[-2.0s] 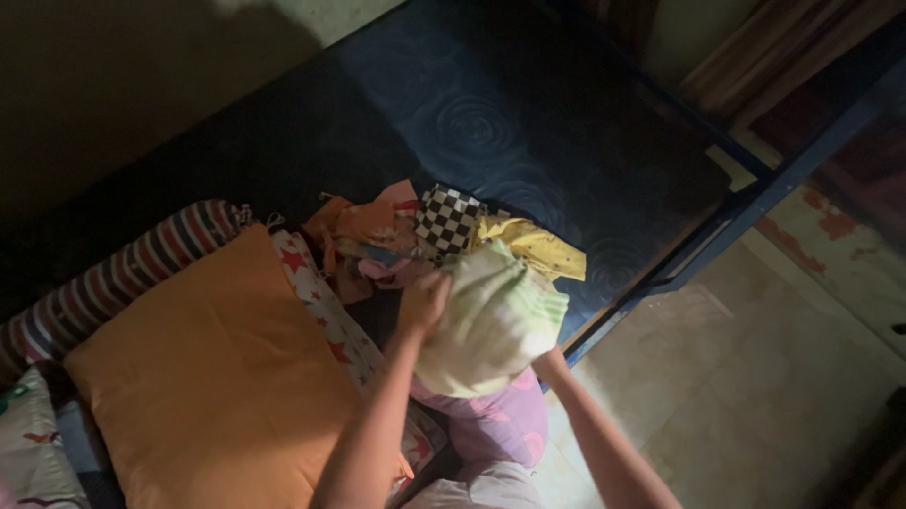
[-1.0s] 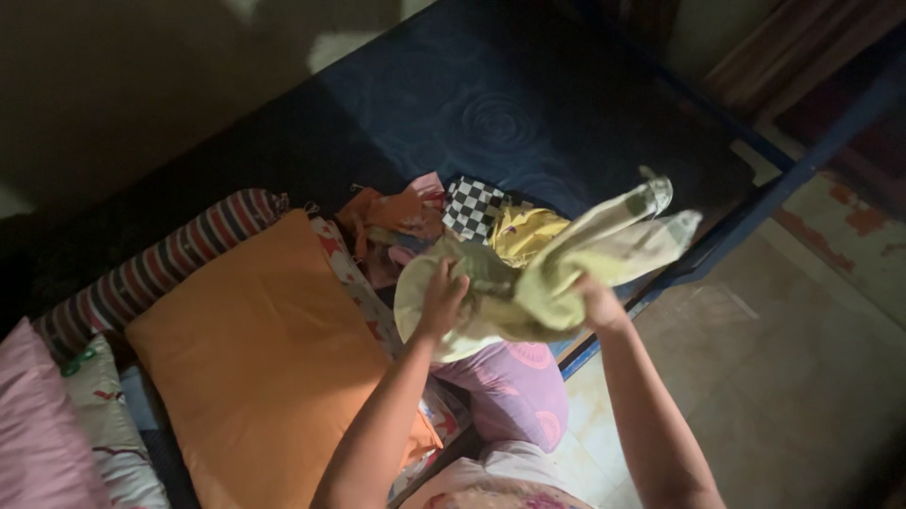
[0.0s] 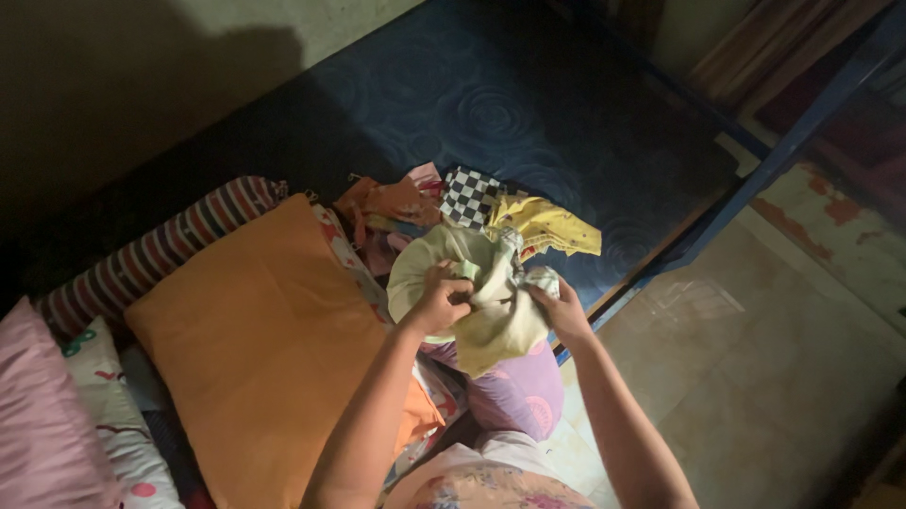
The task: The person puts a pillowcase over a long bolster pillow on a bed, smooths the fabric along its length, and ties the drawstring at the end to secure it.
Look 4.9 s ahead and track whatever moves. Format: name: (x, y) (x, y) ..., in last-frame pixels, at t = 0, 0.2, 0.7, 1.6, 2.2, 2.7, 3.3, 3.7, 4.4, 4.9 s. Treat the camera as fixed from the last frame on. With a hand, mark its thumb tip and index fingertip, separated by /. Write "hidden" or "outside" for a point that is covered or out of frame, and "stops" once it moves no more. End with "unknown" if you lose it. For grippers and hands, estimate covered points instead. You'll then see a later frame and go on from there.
pale green bolster pillowcase: (478, 297) (471, 295) (467, 297) (484, 291) (479, 292) (481, 263) (484, 281) (482, 279) (484, 277) (457, 270)
left hand: (468, 308)/(470, 292) (466, 280)/(457, 290) (500, 302)/(482, 286) (492, 279)/(493, 273) (479, 274)/(476, 258) (487, 282)/(486, 269) (470, 279)/(464, 257) (471, 273)/(471, 267) (463, 297)/(461, 268) (432, 287)/(432, 281)
right hand: (532, 286)/(530, 274) (508, 310)/(509, 290) (487, 375)/(473, 345) (530, 297)/(564, 266) (520, 294)/(519, 294) (494, 268)/(486, 257) (542, 276)/(561, 265) (502, 314)/(505, 297) (533, 284)/(546, 233) (488, 314)/(483, 288)

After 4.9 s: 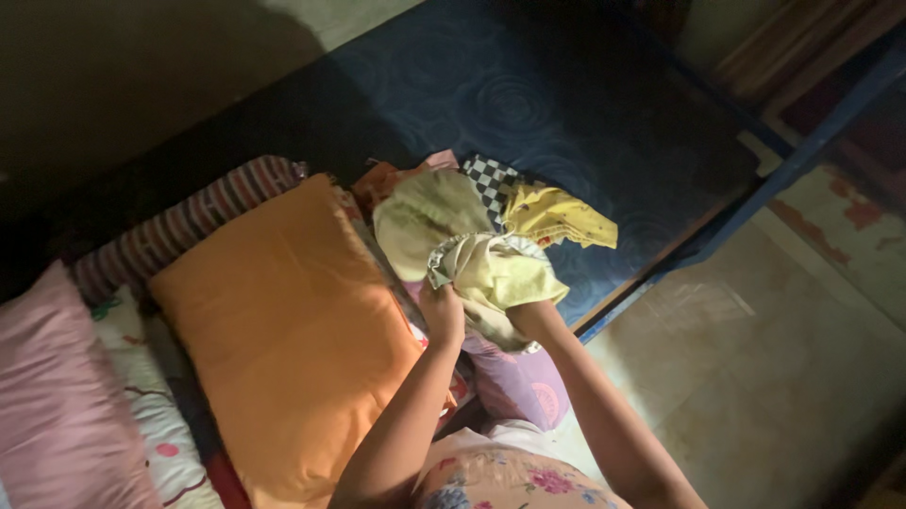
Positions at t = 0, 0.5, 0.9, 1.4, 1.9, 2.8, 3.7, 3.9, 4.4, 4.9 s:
pale green bolster pillowcase: (473, 260) (443, 248) (450, 254) (464, 249) (457, 267) (439, 266) (466, 266) (469, 263) (473, 273) (472, 280)
left hand: (448, 275)/(448, 269) (414, 268)/(428, 260) (502, 326)/(493, 312) (499, 328)/(501, 309) (418, 267)/(432, 258) (442, 275)/(430, 260) (454, 280)/(429, 248) (429, 247)/(445, 231) (466, 312)/(478, 284) (438, 290)/(413, 266)
right hand: (502, 306)/(498, 279) (475, 282)/(498, 274) (468, 257)/(458, 258) (450, 211)/(435, 207) (488, 338)/(473, 320) (477, 242)/(461, 245) (515, 253)/(493, 251) (514, 256)/(490, 258) (497, 273)/(488, 254) (513, 275)/(490, 273)

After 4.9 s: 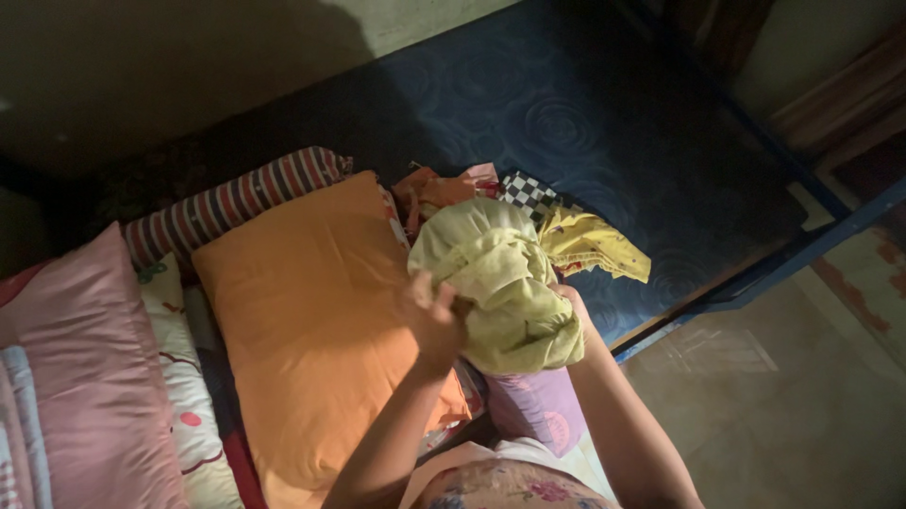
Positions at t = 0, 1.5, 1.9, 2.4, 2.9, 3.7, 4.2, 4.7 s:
pale green bolster pillowcase: (498, 286) (508, 287) (512, 287) (538, 304) (529, 293) (540, 303) (557, 299) (564, 300)
left hand: (463, 291)/(442, 263) (451, 259)/(433, 232) (460, 267)/(434, 234) (485, 292)/(502, 276) (503, 274)/(509, 274) (519, 288)/(537, 296) (505, 258)/(537, 273) (535, 313)/(544, 310)
right hand: (540, 287)/(517, 281) (559, 266)/(540, 266) (574, 279)/(541, 272) (614, 248)/(604, 242) (585, 292)/(577, 280) (620, 269)/(630, 261) (562, 339)/(559, 324) (610, 308)/(614, 290)

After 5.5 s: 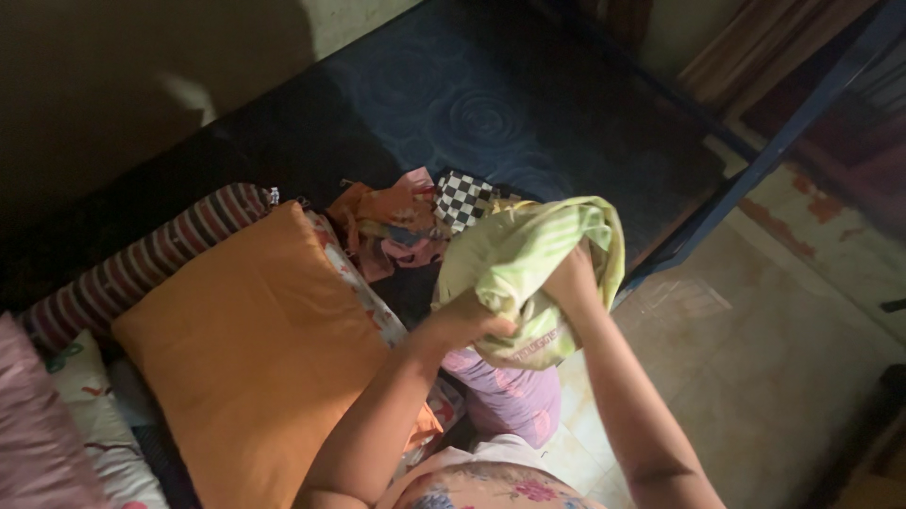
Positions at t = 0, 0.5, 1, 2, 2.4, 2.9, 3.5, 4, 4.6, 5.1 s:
pale green bolster pillowcase: (524, 280) (513, 281) (514, 307) (513, 321) (514, 322) (539, 274) (523, 293) (498, 323) (466, 330) (480, 335)
purple bolster pillow: (507, 389) (515, 386) (525, 389) (537, 360) (537, 355) (550, 337) (547, 331) (508, 350) (471, 356) (469, 357)
left hand: (513, 332)/(520, 300) (478, 236)/(478, 228) (539, 281)/(542, 227) (519, 283)/(542, 245) (524, 227)/(538, 215) (567, 374)/(559, 331) (554, 306)/(539, 265) (510, 287)/(495, 264) (454, 293)/(446, 272) (462, 309)/(447, 301)
right hand: (524, 255)/(541, 221) (528, 279)/(534, 260) (516, 293)/(541, 272) (526, 331)/(530, 302) (531, 343)/(524, 324) (577, 268)/(585, 252) (542, 267)/(552, 247) (584, 254)/(583, 247) (505, 245)/(507, 257) (509, 277)/(505, 269)

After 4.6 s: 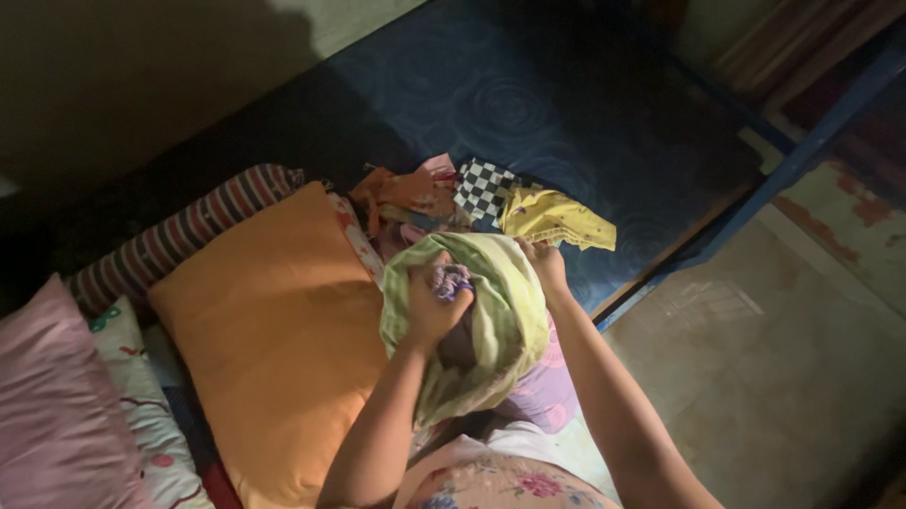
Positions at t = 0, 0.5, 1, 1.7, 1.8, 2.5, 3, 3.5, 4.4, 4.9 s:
pale green bolster pillowcase: (478, 325) (492, 331) (544, 364) (608, 413) (624, 438) outside outside (637, 499) (587, 464) (604, 445)
purple bolster pillow: (481, 353) (478, 355) (532, 378) (652, 460) (679, 498) outside outside outside outside (665, 474)
left hand: (466, 288)/(460, 267) (474, 306)/(459, 297) (544, 357)/(544, 337) (676, 446)/(698, 435) (703, 498)/(727, 488) outside outside (705, 500)/outside (618, 388)/(611, 418) (633, 390)/(664, 405)
right hand: (520, 241)/(522, 253) (524, 273)/(520, 264) (554, 278)/(545, 278) (668, 402)/(665, 383) (689, 428)/(682, 407) outside outside outside outside (603, 486)/(575, 464)

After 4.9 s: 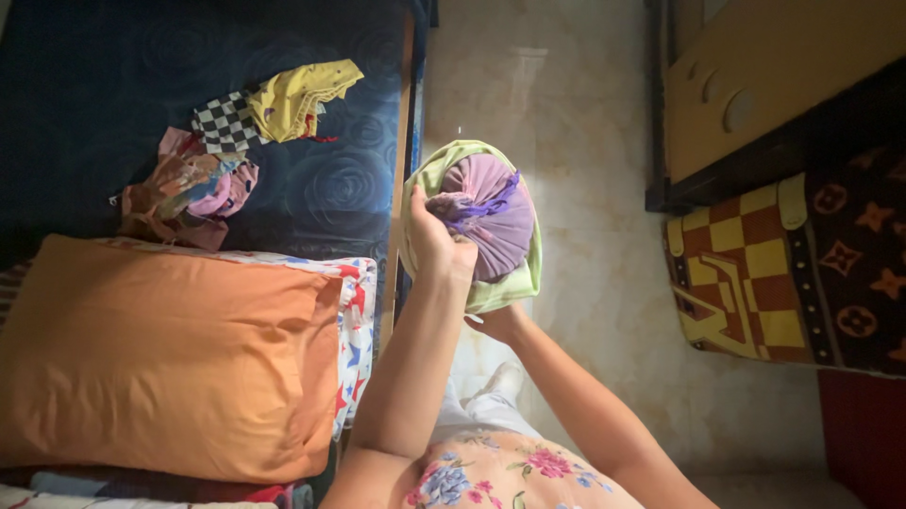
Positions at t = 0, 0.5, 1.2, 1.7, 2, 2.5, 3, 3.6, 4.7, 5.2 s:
pale green bolster pillowcase: (473, 247) (499, 280) (510, 273) (495, 279) (489, 278) (471, 256) (491, 240) (428, 261) (357, 243) (312, 260)
purple bolster pillow: (484, 223) (503, 277) (500, 245) (471, 241) (469, 230) (409, 229) (403, 236) (411, 216) (282, 243) (297, 265)
left hand: (413, 187)/(444, 177) (475, 252)/(473, 280) (477, 247)/(456, 245) (423, 192)/(424, 185) (423, 157)/(419, 152) (340, 192)/(337, 211) (241, 234)/(254, 263) (367, 117)/(366, 145) (101, 242)/(115, 262) (171, 354)/(151, 357)
right hand: (493, 274)/(468, 279) (523, 255)/(499, 248) (587, 215)/(560, 216) (552, 216)/(568, 201) (516, 302)/(494, 320) (528, 231)/(517, 228) (571, 202)/(568, 209) (522, 251)/(518, 255) (422, 253)/(423, 245) (352, 175)/(348, 179)

